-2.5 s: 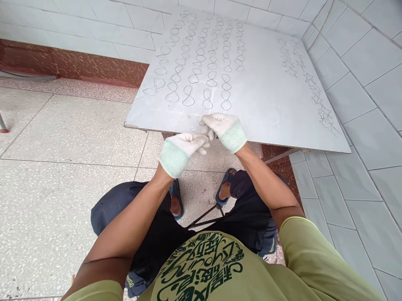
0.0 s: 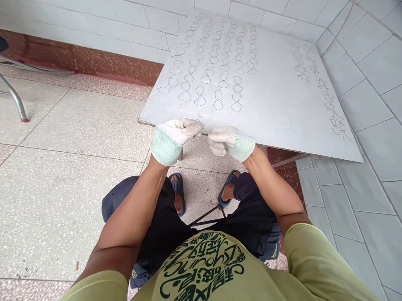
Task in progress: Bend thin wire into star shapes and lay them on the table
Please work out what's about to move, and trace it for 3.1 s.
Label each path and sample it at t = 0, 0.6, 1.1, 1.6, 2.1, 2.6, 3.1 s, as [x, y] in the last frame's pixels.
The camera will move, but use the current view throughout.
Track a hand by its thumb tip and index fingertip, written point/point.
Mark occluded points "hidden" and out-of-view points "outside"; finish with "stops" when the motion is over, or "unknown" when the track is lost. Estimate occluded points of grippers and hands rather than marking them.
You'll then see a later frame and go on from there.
left hand: [202, 125]/[199, 134] [199, 122]/[195, 129] [196, 122]/[196, 125] [206, 132]/[202, 135] [208, 142]/[208, 139] [205, 141]/[202, 137] [205, 137]/[201, 139]
right hand: [203, 137]/[216, 144] [205, 124]/[211, 142] [201, 138]/[206, 141] [209, 139]/[209, 142] [212, 138]/[213, 143] [207, 137]/[210, 137] [211, 133]/[206, 133]

